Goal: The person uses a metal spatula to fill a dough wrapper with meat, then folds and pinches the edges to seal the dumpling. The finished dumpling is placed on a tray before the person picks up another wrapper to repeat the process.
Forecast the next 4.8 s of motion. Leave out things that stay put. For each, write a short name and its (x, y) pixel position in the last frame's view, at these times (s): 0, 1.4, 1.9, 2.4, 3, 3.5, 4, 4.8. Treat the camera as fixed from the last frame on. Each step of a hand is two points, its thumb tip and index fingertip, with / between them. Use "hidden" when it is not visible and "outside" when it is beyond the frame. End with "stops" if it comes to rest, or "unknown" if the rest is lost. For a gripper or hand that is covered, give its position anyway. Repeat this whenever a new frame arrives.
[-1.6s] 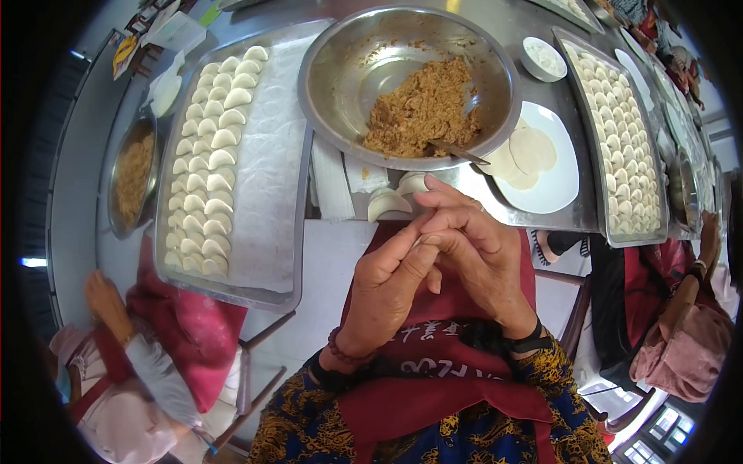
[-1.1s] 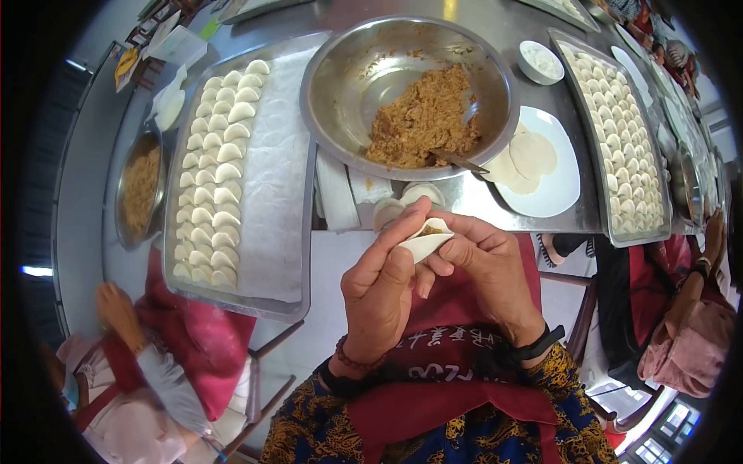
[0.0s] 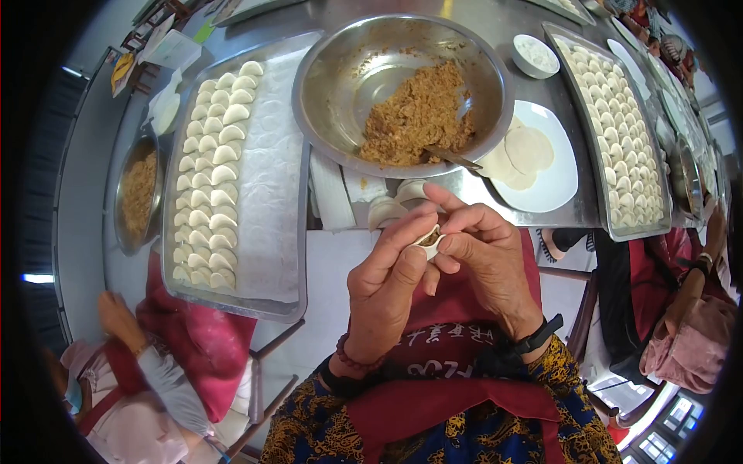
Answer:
filled white dumpling: (430, 242) (437, 252) (425, 253) (424, 258) (429, 250) (424, 250) (424, 253) (423, 260)
left hand: (414, 249)/(427, 211) (411, 244)/(432, 219) (374, 228)/(433, 220) (382, 223)/(437, 230) (367, 219)/(433, 219) (389, 222)/(430, 213) (396, 223)/(440, 219) (389, 218)/(439, 220)
right hand: (449, 239)/(444, 225) (441, 260)/(433, 235) (443, 250)/(444, 241) (429, 265)/(423, 240) (433, 252)/(432, 243) (425, 259)/(426, 244) (426, 261)/(422, 234) (426, 272)/(415, 247)

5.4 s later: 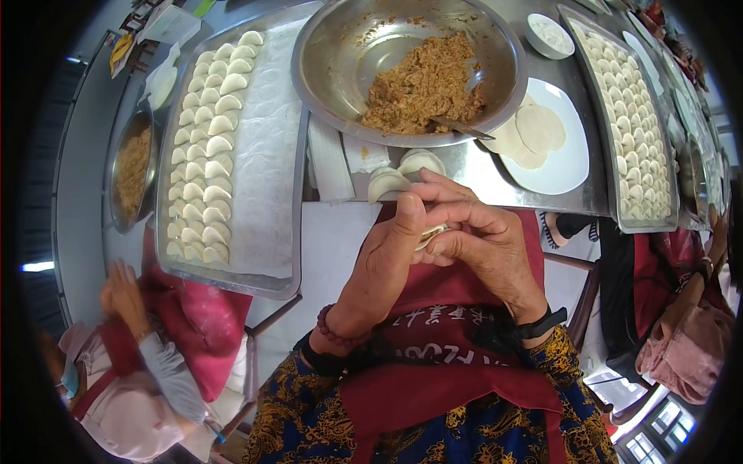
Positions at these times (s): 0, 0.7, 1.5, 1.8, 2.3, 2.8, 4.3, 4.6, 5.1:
filled white dumpling: (431, 237) (440, 226) (443, 222) (442, 223) (433, 226) (442, 226) (441, 234) (447, 254) (449, 255)
left hand: (398, 189)/(462, 211) (398, 194)/(445, 191) (406, 198)/(447, 196) (408, 197)/(445, 194) (410, 195)/(450, 198) (420, 201)/(451, 200) (388, 188)/(437, 195) (387, 189)/(443, 197) (394, 190)/(446, 195)
right hand: (428, 248)/(421, 219) (448, 220)/(442, 205) (441, 226)/(440, 207) (440, 231)/(437, 210) (438, 233)/(439, 221) (436, 233)/(442, 206) (425, 242)/(415, 223) (429, 239)/(423, 230) (430, 241)/(419, 230)

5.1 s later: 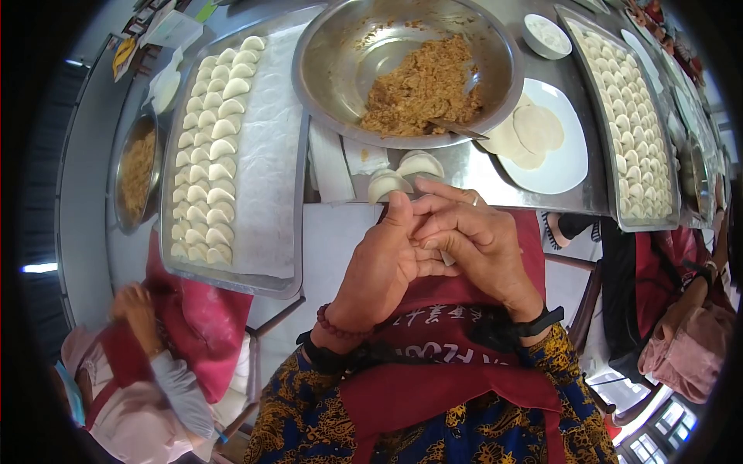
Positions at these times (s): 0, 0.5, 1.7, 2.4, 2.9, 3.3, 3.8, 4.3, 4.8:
filled white dumpling: (446, 254) (451, 249) (435, 240) (441, 227) (445, 221) (459, 221) (448, 222) (475, 239) (481, 258)
left hand: (391, 191)/(443, 196) (386, 190)/(442, 190) (416, 211)/(453, 214) (420, 218)/(457, 208) (418, 213)/(456, 192) (416, 217)/(460, 187) (408, 217)/(448, 183) (440, 217)/(478, 197) (425, 210)/(486, 202)
right hand: (428, 240)/(417, 230) (434, 237)/(426, 223) (443, 233)/(439, 229) (450, 238)/(442, 228) (455, 240)/(447, 210) (459, 246)/(458, 186) (450, 255)/(460, 180) (469, 254)/(466, 225) (472, 267)/(478, 253)

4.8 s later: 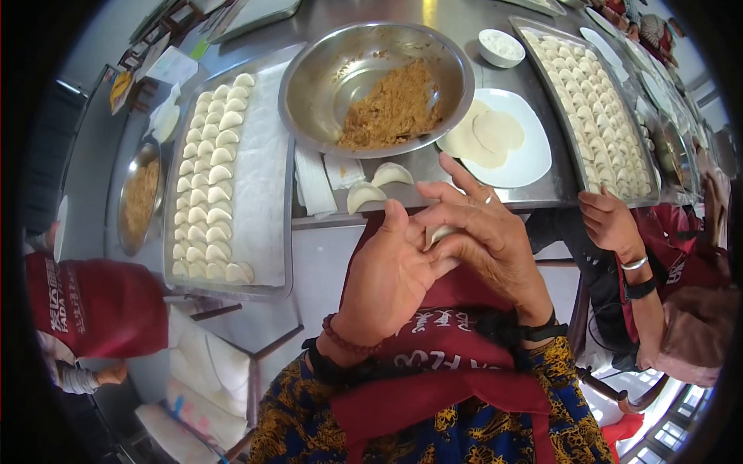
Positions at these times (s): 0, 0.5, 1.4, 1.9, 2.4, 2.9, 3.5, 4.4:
filled white dumpling: (441, 235) (430, 236) (410, 236) (404, 228) (393, 219) (384, 217) (383, 229) (371, 250)
left hand: (386, 197)/(441, 190) (382, 209)/(440, 208) (354, 207)/(416, 198) (352, 209)/(410, 200) (341, 211)/(384, 193) (327, 212)/(373, 188) (331, 211)/(384, 199) (326, 229)/(381, 230)
right hand: (434, 244)/(438, 232) (431, 264)/(424, 250) (418, 240)/(406, 211) (410, 237)/(404, 218) (406, 227)/(410, 203) (406, 214)/(410, 198) (390, 237)/(380, 212) (366, 239)/(357, 237)

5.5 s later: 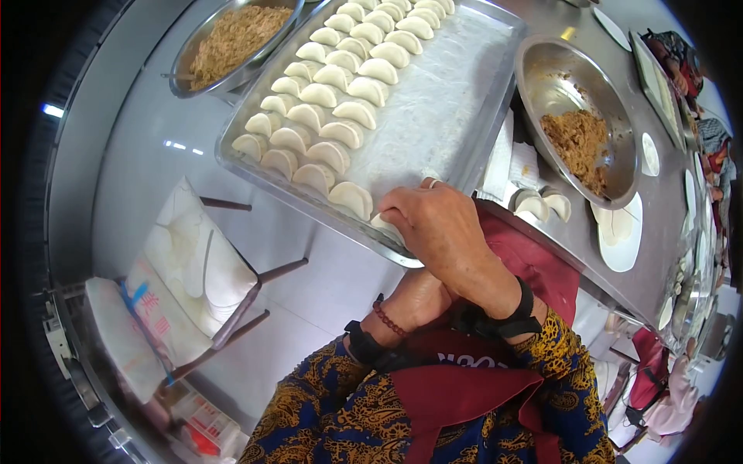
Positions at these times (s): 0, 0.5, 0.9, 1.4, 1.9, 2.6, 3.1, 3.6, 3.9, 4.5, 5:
round dough wrapper: (621, 220) (621, 220) (621, 220) (621, 220) (623, 215) (633, 232) (580, 244) (563, 229) (564, 228) (569, 219) (562, 209)
flat metal spatula: (619, 204) (619, 204) (619, 204) (619, 204) (619, 204) (619, 204) (619, 204) (618, 191) (645, 178) (634, 192) (626, 186)
left hand: (448, 238)/(479, 246) (491, 242)/(508, 244) (520, 240)/(534, 250) (545, 239)/(553, 252) (562, 241)/(568, 255) (579, 244)/(581, 258) (595, 236)/(596, 227) (576, 215)/(579, 209) (578, 210)/(581, 208) (577, 191)/(584, 196) (572, 179)/(577, 182)
right hand: (391, 213)/(392, 209) (502, 210)/(498, 195) (590, 241)/(594, 231) (574, 209)/(577, 200) (616, 229)/(625, 223) (658, 251)/(652, 237) (626, 249)/(622, 242) (627, 208)/(630, 200) (656, 184)/(652, 181) (655, 187)/(641, 190) (648, 184)/(633, 182)

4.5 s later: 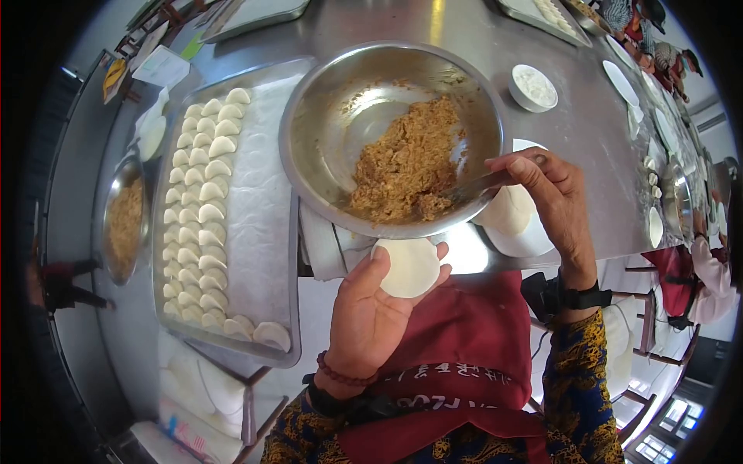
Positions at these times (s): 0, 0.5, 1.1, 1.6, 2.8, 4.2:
round dough wrapper: (406, 266) (392, 261) (371, 268) (367, 274) (412, 262) (407, 287)
flat metal spatula: (484, 182) (453, 193) (419, 238) (397, 304) (475, 206) hidden
left hand: (378, 248)/(412, 232) (360, 244)/(394, 223) (330, 256)/(373, 233) (319, 265)/(370, 247) (357, 244)/(413, 232) (453, 313)/(420, 267)
right hand: (512, 157)/(498, 169) (487, 169)/(469, 176) (489, 243)/(464, 236) (430, 363)/(424, 352) (534, 193)/(514, 188) (469, 230)/(473, 219)

